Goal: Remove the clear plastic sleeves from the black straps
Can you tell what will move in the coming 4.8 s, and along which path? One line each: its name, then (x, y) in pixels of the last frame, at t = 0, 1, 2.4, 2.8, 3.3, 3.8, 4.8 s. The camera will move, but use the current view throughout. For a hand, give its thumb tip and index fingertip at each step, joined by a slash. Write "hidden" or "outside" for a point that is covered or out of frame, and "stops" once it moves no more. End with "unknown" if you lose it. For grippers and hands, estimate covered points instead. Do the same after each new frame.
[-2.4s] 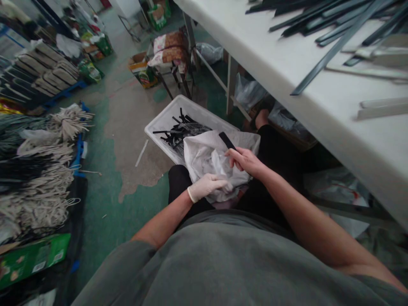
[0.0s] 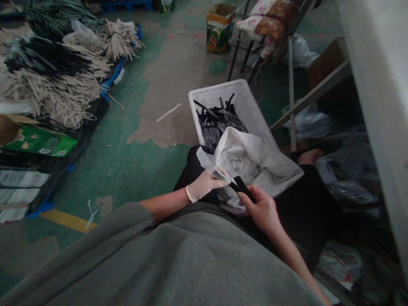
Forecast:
black strap: (235, 188) (215, 182) (228, 184) (231, 185) (230, 183) (220, 175) (246, 220)
black strap: (244, 188) (235, 185) (252, 191) (254, 191) (247, 185) (241, 194) (331, 164)
clear plastic sleeve: (208, 163) (174, 154) (186, 154) (196, 157) (205, 162) (213, 168) (246, 220)
left hand: (231, 182)/(229, 180) (199, 168)/(200, 168) (217, 171)/(216, 173) (221, 173)/(220, 174) (227, 175)/(224, 178) (234, 185)/(235, 185) (252, 192)/(251, 199)
right hand: (238, 193)/(242, 197) (225, 192)/(229, 193) (236, 193)/(239, 196) (239, 194)/(242, 196) (243, 192)/(245, 197) (244, 192)/(233, 189) (319, 167)/(298, 156)

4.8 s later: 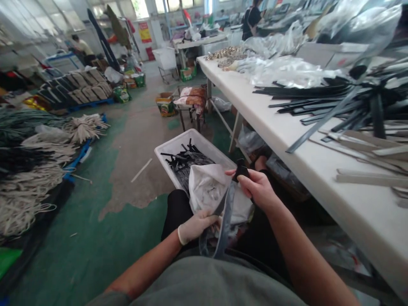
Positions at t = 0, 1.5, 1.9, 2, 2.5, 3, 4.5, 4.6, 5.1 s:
black strap: (242, 172) (278, 194) (287, 205) (288, 205) (249, 206) (234, 204) (229, 173) (233, 173) (210, 207)
clear plastic sleeve: hidden hidden hidden hidden (215, 203) (215, 203) (223, 204) (192, 187) (160, 196)
left hand: (218, 214)/(223, 221) (222, 191)/(218, 192) (217, 198)/(214, 198) (211, 193)/(211, 194) (208, 188)/(212, 191) (221, 208)/(224, 206) (221, 208)/(220, 213) (189, 178)/(189, 183) (176, 193)/(179, 198)
right hand: (236, 176)/(228, 173) (273, 194)/(271, 191) (283, 202)/(279, 199) (282, 203)/(278, 199) (249, 206)/(239, 213) (231, 202)/(221, 201) (229, 176)/(224, 177) (234, 176)/(228, 178) (211, 210)/(217, 222)

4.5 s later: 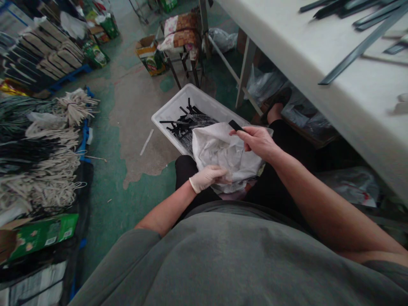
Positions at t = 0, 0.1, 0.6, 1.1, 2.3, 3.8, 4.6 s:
black strap: (237, 128) (241, 127) (216, 168) (208, 169) (211, 166) (215, 158) (224, 193)
clear plastic sleeve: (231, 163) (195, 151) (163, 165) (181, 169) (175, 171) (194, 162) (219, 192)
left hand: (229, 168)/(228, 173) (190, 142)/(191, 147) (179, 160)/(184, 164) (200, 162)/(205, 166) (191, 166)/(196, 170) (194, 162)/(200, 163) (164, 159)/(168, 155)
right hand: (236, 132)/(231, 134) (243, 131)/(236, 135) (218, 171)/(225, 181) (210, 171)/(217, 180) (216, 168)/(213, 154) (249, 174)/(233, 165) (261, 181)/(263, 190)

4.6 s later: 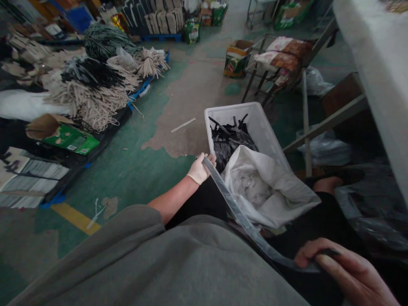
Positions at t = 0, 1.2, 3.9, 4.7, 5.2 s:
black strap: (250, 228) (287, 223) hidden hidden hidden
clear plastic sleeve: (245, 223) (278, 225) hidden hidden hidden
left hand: (204, 154)/(209, 153) (258, 183)/(256, 195) unknown
right hand: (312, 252)/(303, 260) (370, 202)/(354, 197) outside unknown

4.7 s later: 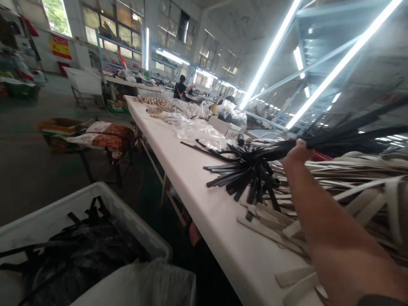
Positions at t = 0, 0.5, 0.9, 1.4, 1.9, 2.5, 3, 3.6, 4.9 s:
bundle of black straps: (300, 146) (310, 200) outside hidden hidden hidden hidden hidden hidden

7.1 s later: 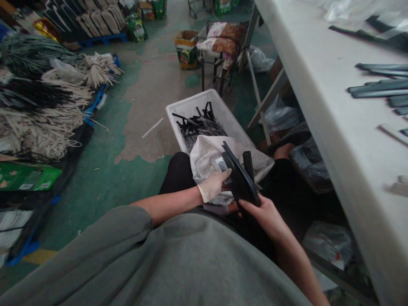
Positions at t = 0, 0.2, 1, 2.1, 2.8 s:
bundle of black straps: (245, 187) (252, 199) (233, 178) (217, 184) (215, 181)
clear plastic sleeve: (221, 165) (212, 164) (202, 160) (180, 168) (182, 167)
left hand: (232, 169)/(235, 175) (230, 168)/(232, 176) (215, 169)/(218, 171) (194, 170)/(198, 175) (208, 181)/(214, 182)
right hand: (239, 201)/(239, 204) (243, 209)/(245, 212) (225, 190)/(227, 192) (214, 195)/(216, 194) (207, 189)/(213, 186)

